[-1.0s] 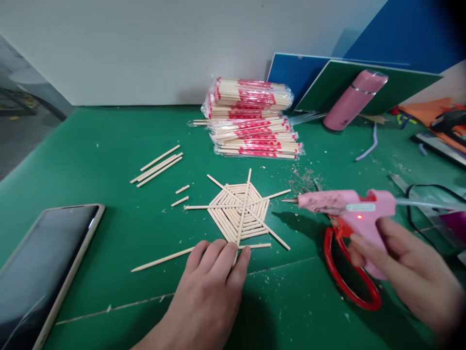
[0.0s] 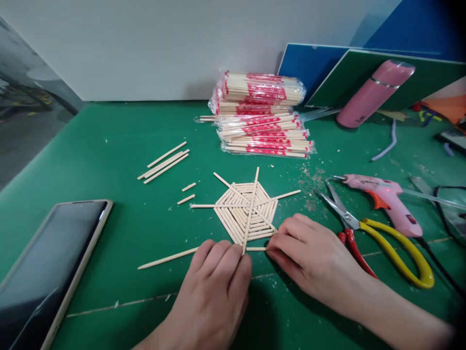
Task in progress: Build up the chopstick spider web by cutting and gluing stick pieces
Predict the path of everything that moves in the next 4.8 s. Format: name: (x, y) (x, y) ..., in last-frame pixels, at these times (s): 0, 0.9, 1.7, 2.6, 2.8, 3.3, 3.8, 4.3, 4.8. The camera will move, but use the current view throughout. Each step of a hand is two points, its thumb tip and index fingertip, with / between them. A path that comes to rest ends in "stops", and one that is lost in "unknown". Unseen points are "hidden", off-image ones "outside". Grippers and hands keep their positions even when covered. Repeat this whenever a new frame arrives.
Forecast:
short cut chopstick piece: (258, 249) (262, 243) (256, 241) (270, 238) (271, 237) (272, 237) (271, 237) (269, 236) (260, 237)
left hand: (245, 275)/(255, 261) (246, 274)/(253, 260) (245, 273)/(253, 259) (265, 242)/(266, 245) (266, 238)/(267, 245) (263, 240)/(265, 248) (259, 243)/(273, 248) (262, 241)/(268, 250) (250, 241)/(249, 224)
right hand: (274, 248)/(272, 255) (278, 243)/(277, 250) (274, 240)/(272, 247) (291, 244)/(291, 240) (293, 241)/(294, 248) (290, 243)/(297, 252) (289, 245)/(294, 254) (284, 239)/(291, 250) (285, 239)/(292, 250)

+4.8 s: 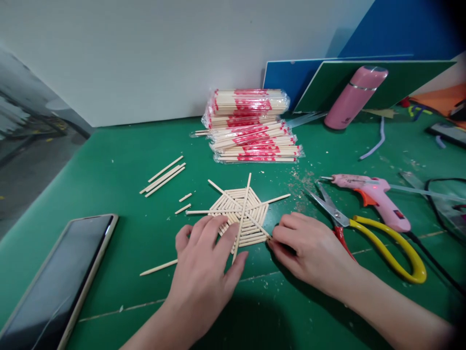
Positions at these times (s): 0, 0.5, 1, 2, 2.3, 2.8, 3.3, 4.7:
left hand: (241, 245)/(240, 229) (245, 242)/(245, 236) (248, 241)/(246, 236) (243, 244)/(246, 237) (244, 242)/(247, 236) (245, 243)/(246, 236) (244, 243)/(267, 226) (248, 240)/(265, 229)
right hand: (274, 241)/(282, 252) (274, 242)/(283, 253) (272, 241)/(283, 252) (273, 242)/(282, 252) (273, 241)/(283, 252) (273, 241)/(283, 252) (274, 240)/(280, 250) (401, 199)/(413, 181)

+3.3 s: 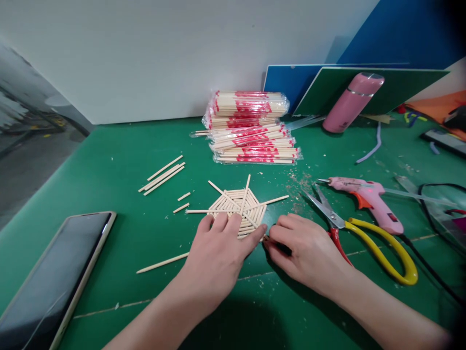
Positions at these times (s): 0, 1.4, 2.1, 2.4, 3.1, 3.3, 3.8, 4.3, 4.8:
pink hot glue gun: (366, 193) (366, 193) (366, 202) (345, 235) (342, 248) (337, 248) (341, 248) stops
right hand: (270, 241)/(276, 250) (394, 203)/(406, 185) (367, 228)/(378, 228) (350, 281)/(357, 282) (347, 285)/(342, 277) (343, 286)/(345, 285) (345, 288)/(338, 276) (344, 288)/(349, 287) (350, 291)/(348, 284)

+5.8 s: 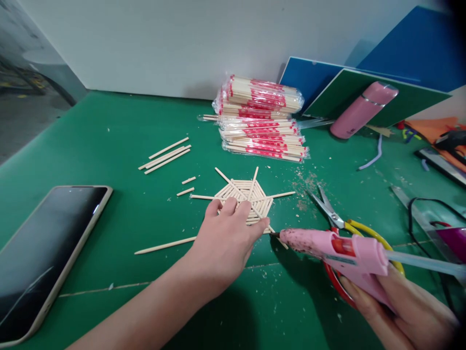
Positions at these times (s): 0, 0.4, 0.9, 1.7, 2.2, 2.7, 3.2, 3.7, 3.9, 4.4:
pink hot glue gun: (345, 254) (345, 255) (343, 251) (372, 225) (343, 240) (342, 243) (353, 244) (377, 197) (370, 202) (370, 202)
right hand: (349, 292)/(336, 266) (350, 291)/(339, 267) (345, 287)/(336, 260) (369, 260)/(377, 273) (344, 273)/(338, 267) (343, 274)/(337, 269) (352, 275)/(352, 270) (381, 215)/(379, 210) (370, 215)/(373, 206) (277, 231)/(271, 233)

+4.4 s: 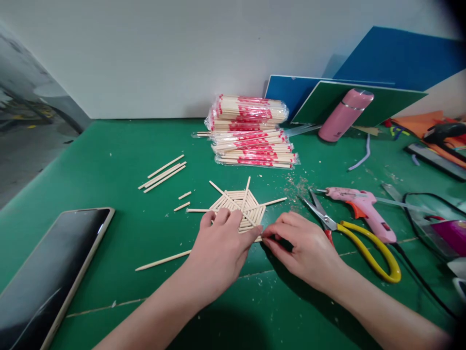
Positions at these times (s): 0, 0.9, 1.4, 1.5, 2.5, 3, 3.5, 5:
left hand: (248, 239)/(262, 229) (226, 258)/(241, 244) (228, 261)/(241, 250) (228, 262)/(241, 250) (238, 265)/(237, 261) (234, 259)/(236, 260) (234, 263)/(238, 261) (233, 263)/(237, 252)

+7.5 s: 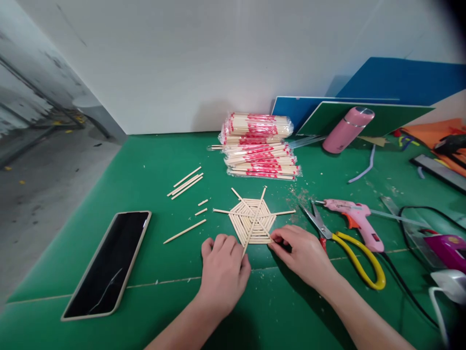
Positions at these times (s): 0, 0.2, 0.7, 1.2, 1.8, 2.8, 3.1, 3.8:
chopstick spider web: (253, 220) (249, 224) (245, 234) stops
long pointed chopstick: (185, 231) (185, 231) (185, 231) (185, 231) (189, 231) (253, 283) (243, 301) (238, 270)
left hand: (245, 253)/(243, 261) (239, 258)/(237, 268) (240, 268)/(241, 262) (240, 264)/(248, 263) (187, 234)/(188, 228) (244, 288)/(252, 287) (236, 301)/(243, 286) (230, 272)/(236, 271)
right hand: (274, 243)/(273, 243) (272, 249)/(270, 251) (287, 254)/(280, 252) (281, 259)/(275, 258) (287, 252)/(284, 240) (307, 277)/(302, 256) (272, 302)/(258, 297) (265, 277)/(254, 266)

